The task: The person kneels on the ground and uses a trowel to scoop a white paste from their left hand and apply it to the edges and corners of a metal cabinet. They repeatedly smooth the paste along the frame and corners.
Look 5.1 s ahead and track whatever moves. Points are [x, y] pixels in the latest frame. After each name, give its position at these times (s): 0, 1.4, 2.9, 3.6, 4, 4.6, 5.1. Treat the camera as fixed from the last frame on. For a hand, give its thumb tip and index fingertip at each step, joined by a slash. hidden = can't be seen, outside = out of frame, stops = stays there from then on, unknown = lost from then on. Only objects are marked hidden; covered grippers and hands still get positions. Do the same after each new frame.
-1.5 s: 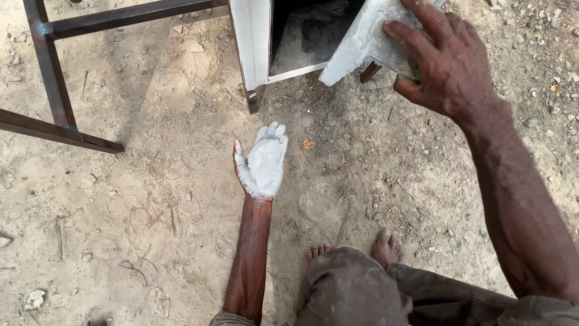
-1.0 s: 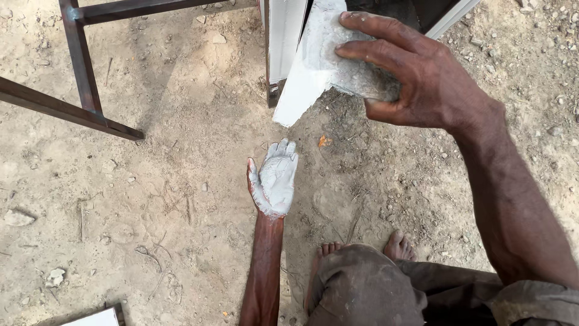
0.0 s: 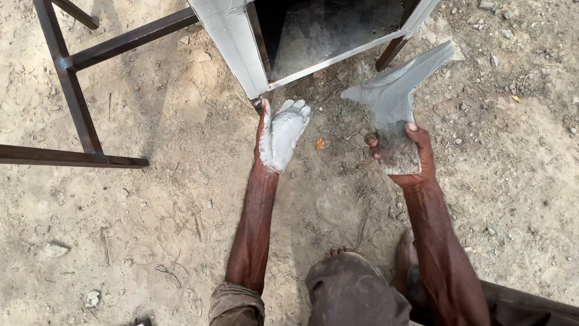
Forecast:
wide paste-covered trowel: [393, 104] [354, 4] outside outside outside outside outside
lump of white putty: [285, 136] [301, 203] [303, 201] [307, 200] [308, 195] [309, 197] [313, 194]
left hand: [263, 104]/[292, 102] [287, 177]/[307, 174] [291, 175]/[310, 172] [297, 173]/[316, 172] [298, 169]/[317, 167] [299, 171]/[319, 169] [303, 167]/[323, 166]
right hand: [410, 126]/[383, 103] [347, 43]/[371, 1] outside [402, 10]/outside [399, 17]/outside [403, 10]/outside [396, 27]/outside

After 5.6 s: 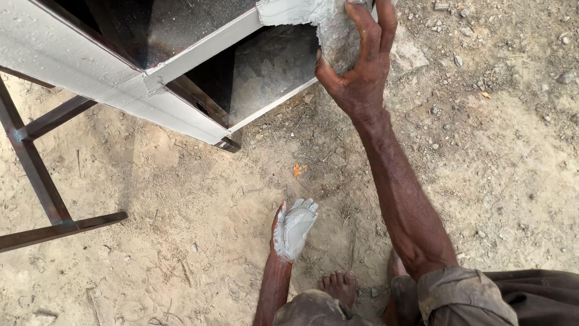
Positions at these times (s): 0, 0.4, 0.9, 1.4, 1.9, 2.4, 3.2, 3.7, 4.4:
wide paste-covered trowel: [331, 14] [384, 104] [301, 187] [293, 114] [354, 43] [365, 149] [286, 238] [273, 246] [252, 220]
lump of white putty: [295, 230] [282, 181] [278, 162] [275, 203] [285, 207] [306, 173] [266, 229] [260, 238] [239, 212]
left hand: [282, 204]/[302, 199] [252, 163]/[275, 140] [239, 159]/[269, 128] [238, 186]/[272, 164] [252, 188]/[281, 167] [257, 145]/[306, 118] [236, 192]/[266, 171] [172, 208]/[211, 187] [202, 221]/[232, 187]
right hand: [327, 55]/[352, 11] [400, 126]/[377, 94] [324, 220]/[308, 184] [318, 140]/[300, 110] [360, 65]/[363, 28] [382, 175]/[354, 138] [312, 222]/[279, 235] [298, 230]/[264, 249] [284, 251]/[259, 222]

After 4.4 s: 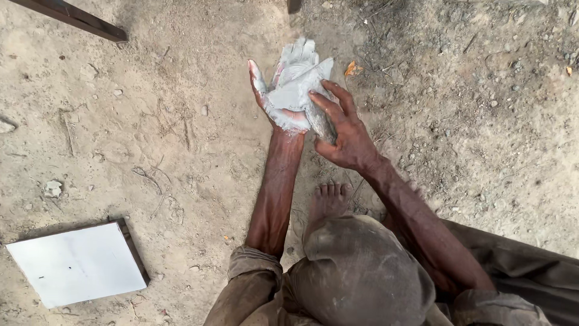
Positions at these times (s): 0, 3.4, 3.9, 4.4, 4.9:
wide paste-covered trowel: [306, 93] hidden [343, 23] [331, 21] [363, 78]
lump of white putty: [291, 80] [280, 161] [285, 159] [285, 158] [284, 103]
left hand: [247, 70]/[293, 45] [325, 190]/[321, 184] [323, 191]/[320, 185] [325, 189]/[321, 184] [247, 84]/[287, 62]

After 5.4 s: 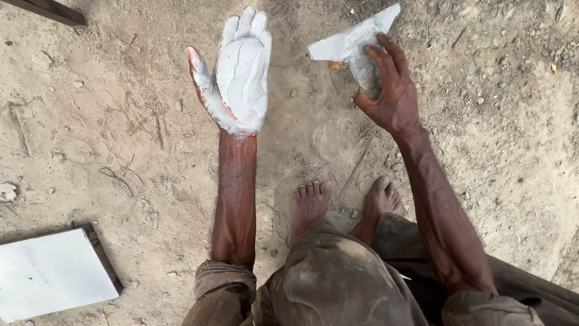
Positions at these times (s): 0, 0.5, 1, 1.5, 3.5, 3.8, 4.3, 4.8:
wide paste-covered trowel: [360, 47] [339, 15] [360, 81] [337, 120] outside [380, 0] [372, 5] [404, 54]
lump of white putty: [242, 77] [259, 129] [280, 96] [329, 48] [291, 125] [297, 126] [296, 125] [291, 79]
left hand: [185, 56]/[231, 18] [224, 111]/[254, 92] [228, 69]/[283, 35] outside/[350, 4] [272, 99]/[298, 93] [275, 98]/[300, 93] [275, 103]/[299, 97] [267, 53]/[298, 42]
right hand: [364, 90]/[371, 44] [368, 43]/outside [391, 103]/[357, 77] [354, 141]/[345, 107] outside [361, 2]/outside [355, 3]/outside [411, 72]/[403, 44]

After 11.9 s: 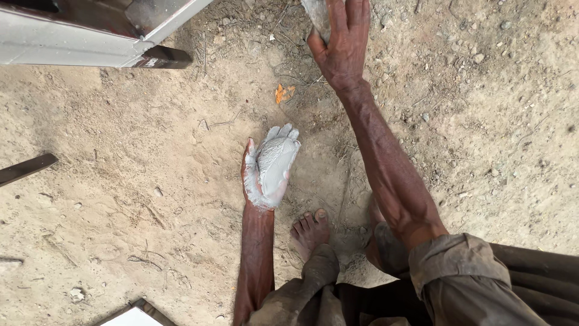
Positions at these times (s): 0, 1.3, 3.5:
wide paste-covered trowel: hidden [342, 134] [347, 14]
lump of white putty: [275, 163] [272, 152] [227, 200]
left hand: [246, 140]/[273, 123] [214, 143]/[254, 114] [179, 192]/[214, 155]

